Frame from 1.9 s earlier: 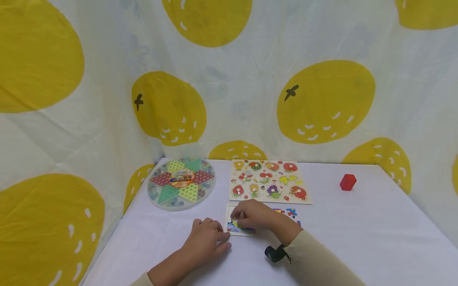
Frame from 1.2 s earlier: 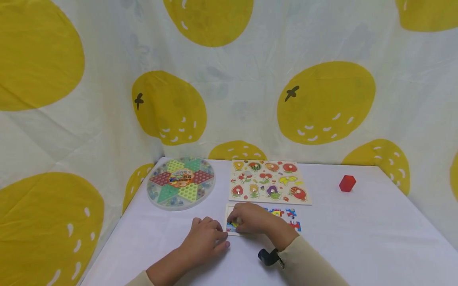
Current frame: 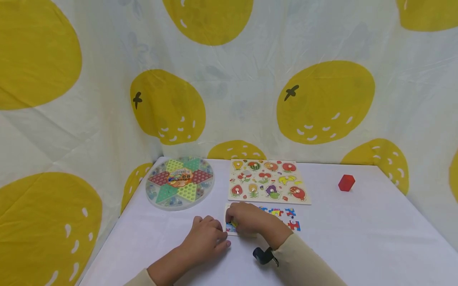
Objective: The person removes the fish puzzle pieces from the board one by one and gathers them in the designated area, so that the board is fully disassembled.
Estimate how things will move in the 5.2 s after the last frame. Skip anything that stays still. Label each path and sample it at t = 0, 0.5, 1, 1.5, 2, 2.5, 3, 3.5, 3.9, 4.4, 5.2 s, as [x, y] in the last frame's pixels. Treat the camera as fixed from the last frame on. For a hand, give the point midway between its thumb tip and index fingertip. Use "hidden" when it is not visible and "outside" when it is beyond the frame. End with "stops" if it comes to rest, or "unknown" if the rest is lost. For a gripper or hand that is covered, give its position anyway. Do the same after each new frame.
light blue corner puzzle piece: [230, 227] [231, 227] [231, 226] [231, 227] [238, 225] [253, 227] [262, 234] [262, 238] stops
right hand: [235, 231] [236, 230] [236, 228] [234, 225] [242, 221] [257, 225] [266, 233] [265, 237] [264, 236] [244, 227] [243, 231]

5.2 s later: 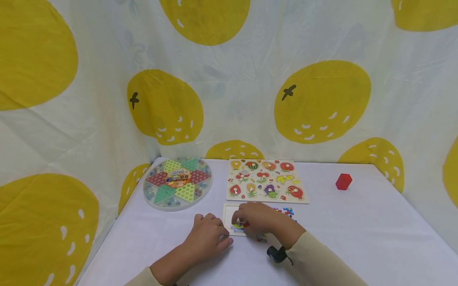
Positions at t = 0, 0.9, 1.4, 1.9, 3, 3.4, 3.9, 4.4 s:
yellow and blue puzzle piece: [238, 227] [238, 226] [239, 226] [242, 228] [277, 235] stops
left hand: [235, 242] [234, 243] [234, 243] [234, 243] [234, 243] [234, 244] [235, 242] [245, 245]
right hand: [242, 231] [242, 232] [242, 229] [244, 226] [280, 236] [280, 239] [275, 233] [251, 230]

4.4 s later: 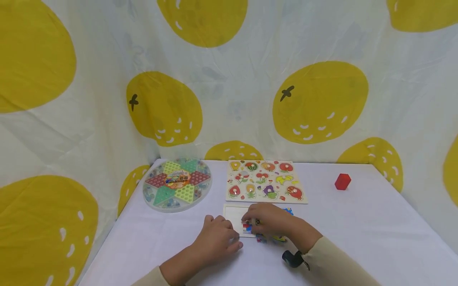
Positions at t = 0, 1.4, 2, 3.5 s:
red and blue corner puzzle piece: [248, 228] [247, 228] [256, 229] [298, 238]
right hand: [251, 230] [249, 230] [257, 227] [298, 238]

